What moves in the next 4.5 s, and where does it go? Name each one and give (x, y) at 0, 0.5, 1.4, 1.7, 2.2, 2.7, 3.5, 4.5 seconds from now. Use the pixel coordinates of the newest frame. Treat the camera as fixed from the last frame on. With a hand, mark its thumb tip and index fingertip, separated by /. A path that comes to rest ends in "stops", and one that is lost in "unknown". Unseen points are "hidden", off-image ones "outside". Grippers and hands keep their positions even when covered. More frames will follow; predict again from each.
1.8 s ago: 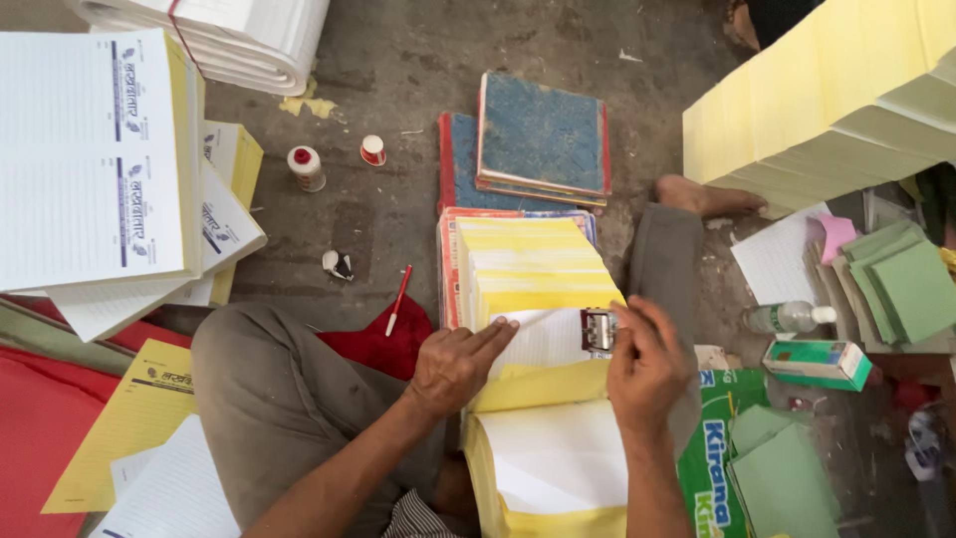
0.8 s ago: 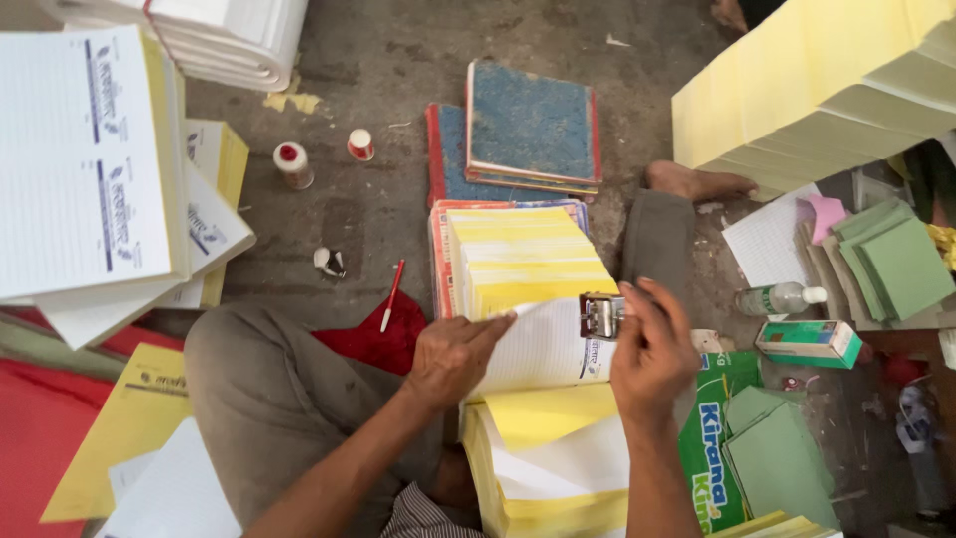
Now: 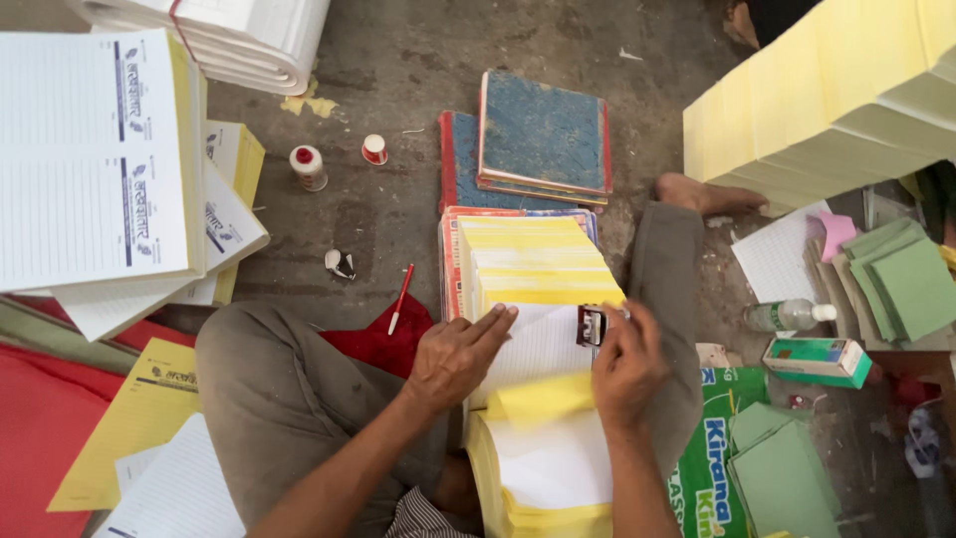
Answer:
metal numbering stamp: (593, 327) (593, 328) (599, 322) (613, 310) (614, 309) (611, 308) (601, 323) (612, 322)
left hand: (500, 336)/(511, 308) (502, 339)/(512, 312) (505, 353)/(510, 316) (509, 374)/(534, 360) (516, 388)/(535, 366) (520, 404)/(535, 389) (485, 339)/(511, 311) (489, 343)/(513, 320)
right hand: (619, 308)/(612, 291) (619, 310)/(609, 296) (630, 314)/(620, 291) (656, 313)/(648, 296) (658, 312)/(649, 297) (650, 315)/(642, 297) (628, 318)/(619, 296) (646, 320)/(638, 300)

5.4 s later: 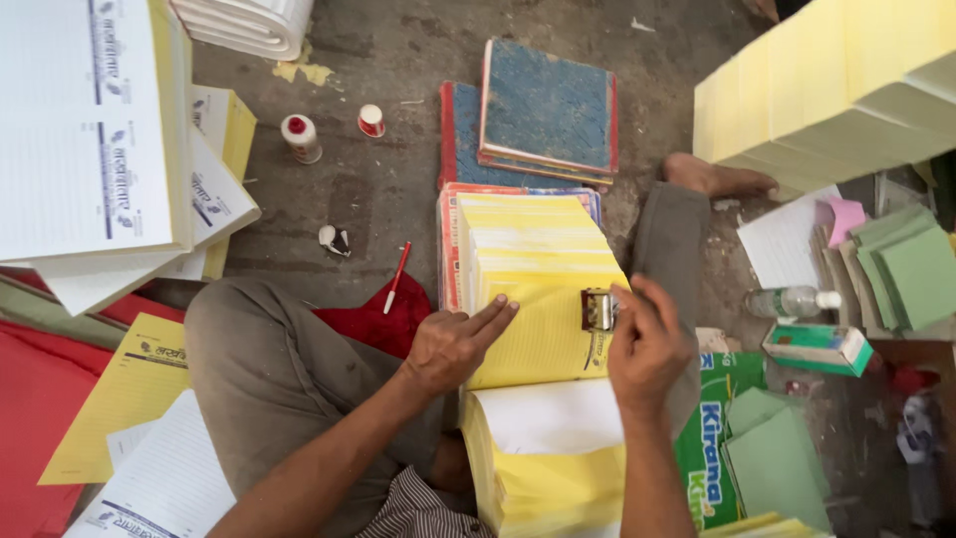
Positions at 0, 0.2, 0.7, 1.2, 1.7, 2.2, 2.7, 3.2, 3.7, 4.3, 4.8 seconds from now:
metal numbering stamp: (600, 309) (613, 296) (614, 295) (611, 298) (608, 301) stops
left hand: (484, 323)/(511, 301) (519, 383)/(544, 367) (522, 400)/(535, 391) (521, 408)/(542, 371) (528, 415)/(551, 371) (524, 395)/(537, 349) (525, 388)/(533, 343) (509, 342)/(517, 303) (524, 373)/(527, 333) (489, 315)/(516, 294) (494, 312)/(522, 290)
right hand: (627, 304)/(616, 286) (655, 306)/(646, 286) (654, 305)/(646, 286) (646, 309)/(640, 288) (643, 300)/(636, 280) (639, 304)/(632, 282) (639, 306)/(628, 281) (635, 303)/(625, 277) (638, 301)/(629, 276) (626, 299)/(612, 280) (634, 301)/(620, 283)

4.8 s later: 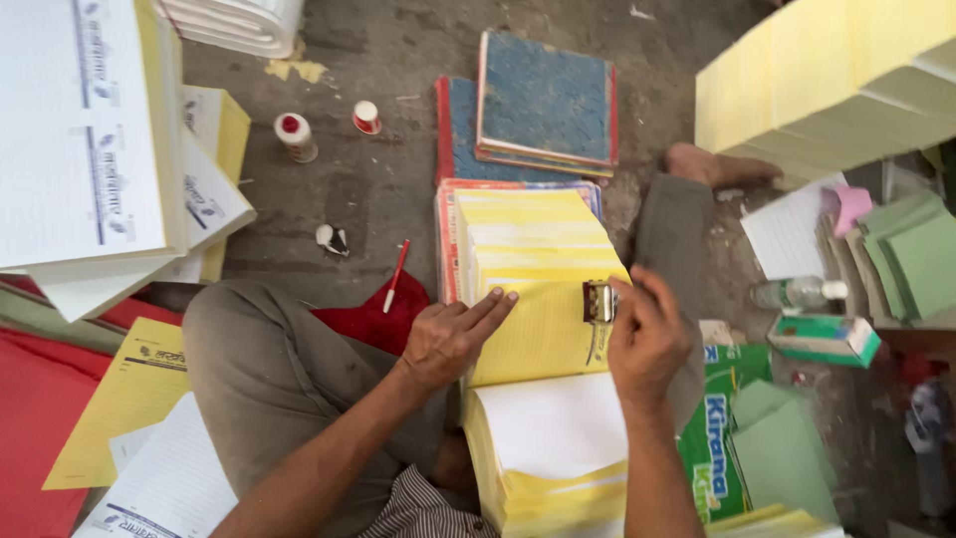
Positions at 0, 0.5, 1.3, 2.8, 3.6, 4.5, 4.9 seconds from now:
metal numbering stamp: (600, 302) (601, 300) (600, 302) (592, 308) (598, 280) stops
left hand: (490, 308)/(517, 285) (486, 311)/(510, 284) (504, 337)/(510, 302) (495, 333)/(497, 296) (517, 419)/(540, 386) (504, 357)/(528, 342) (480, 321)/(501, 303)
right hand: (630, 295)/(615, 276) (632, 292)/(618, 274) (634, 295)/(623, 270) (620, 293)/(607, 273) (635, 285)/(628, 267) (648, 282)/(635, 263) (641, 282)/(631, 262)

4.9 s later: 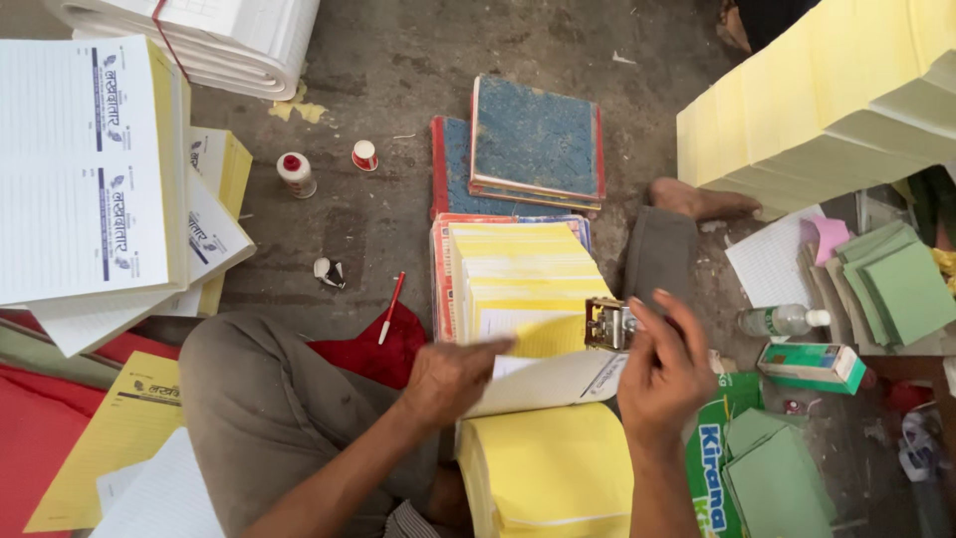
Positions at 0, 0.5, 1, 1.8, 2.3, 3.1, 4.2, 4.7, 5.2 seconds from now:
metal numbering stamp: (611, 324) (615, 323) (617, 328) (592, 334) (595, 333) (599, 331) (593, 337) (599, 327) (606, 329)
left hand: (491, 355)/(512, 338) (495, 357)/(513, 337) (493, 356)/(513, 343) (480, 351)/(506, 325) (479, 345)/(508, 320) (506, 373)/(511, 332) (478, 347)/(506, 326) (480, 344)/(506, 318) (477, 342)/(501, 315)
right hand: (650, 327)/(642, 308) (657, 325)/(649, 307) (660, 330)/(650, 311) (619, 325)/(606, 304) (624, 323)/(610, 306) (630, 323)/(620, 298) (622, 327)/(609, 309) (629, 322)/(617, 301) (639, 325)/(630, 303)

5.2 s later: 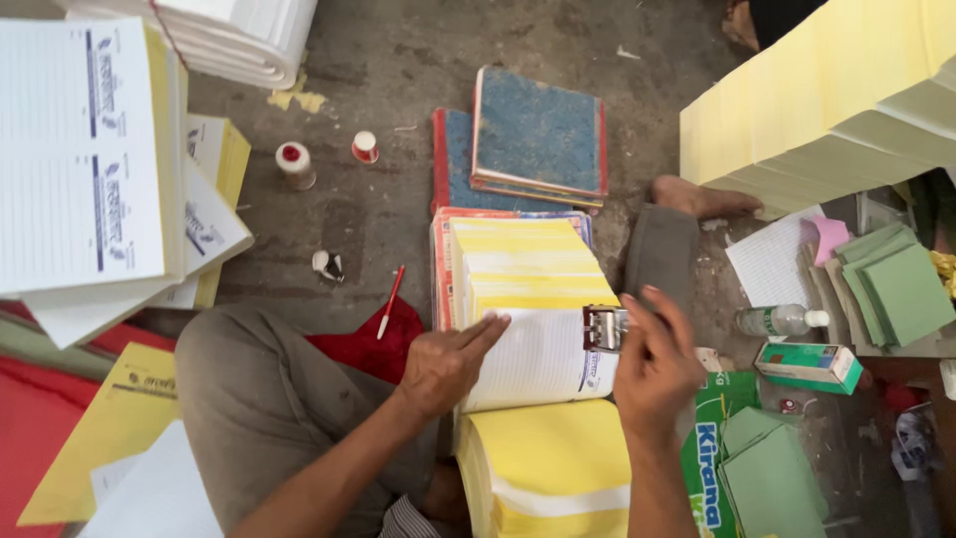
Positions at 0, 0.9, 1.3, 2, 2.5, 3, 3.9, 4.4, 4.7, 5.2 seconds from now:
stack of yellow and white printed forms: (535, 363) (536, 364) (538, 364) (541, 371) (537, 375) (543, 373) (542, 372) (538, 335) (531, 335) (530, 339)
left hand: (477, 341)/(502, 314) (486, 350)/(505, 323) (495, 352)/(507, 322) (493, 385)/(524, 354) (516, 412)/(535, 400) (504, 365)/(527, 351) (497, 355)/(503, 327) (472, 448)/(495, 442) (468, 453)/(481, 438) (455, 374)/(452, 373)
right hand: (640, 325)/(631, 303) (634, 326)/(623, 305) (623, 320)/(612, 302) (660, 323)/(647, 306) (661, 321)/(655, 301) (649, 333)/(644, 311) (646, 341)/(639, 320) (631, 321)/(632, 310) (595, 324)/(598, 316) (596, 313)/(595, 301)

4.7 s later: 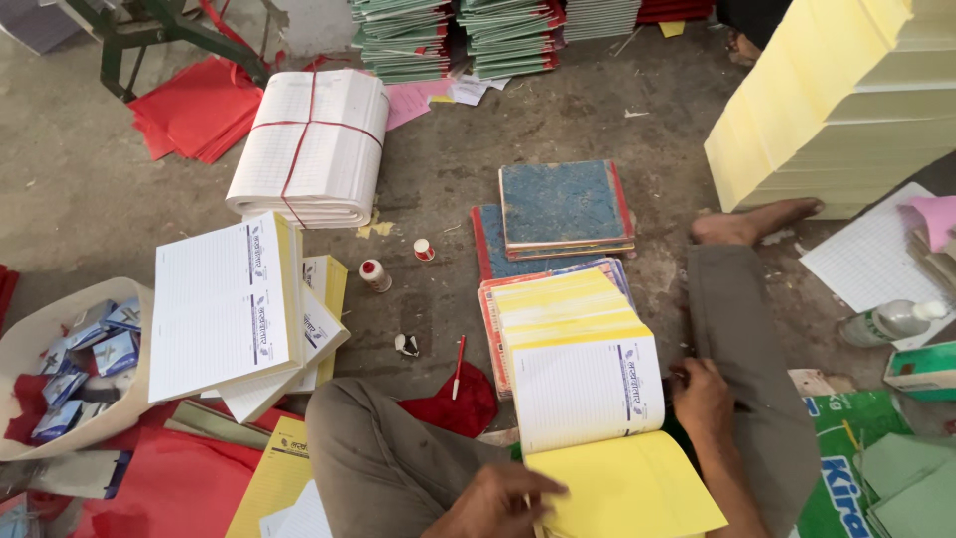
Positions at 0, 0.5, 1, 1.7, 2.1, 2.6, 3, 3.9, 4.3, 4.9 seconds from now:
stack of yellow and white printed forms: (586, 392) (589, 396) (589, 402) (588, 397) (597, 403) (597, 400) (595, 403) (592, 408) (599, 416) (596, 419)
left hand: (542, 513)/(553, 497) (524, 438)/(522, 437) (529, 378)/(490, 350) (525, 371)/(500, 339) (538, 373)/(524, 350) (548, 337)/(537, 365) (544, 341)/(535, 369) (562, 357)/(537, 317) (572, 426)/(541, 377) (582, 447)/(550, 393)
right hand: (677, 376)/(678, 366) (672, 363)/(668, 352) (659, 345)/(640, 354) (574, 407)/(609, 359) (573, 420)/(604, 368) (579, 416)/(600, 373) (594, 375)/(593, 343) (579, 388)/(576, 374) (573, 380)/(579, 373) (567, 385)/(573, 379)

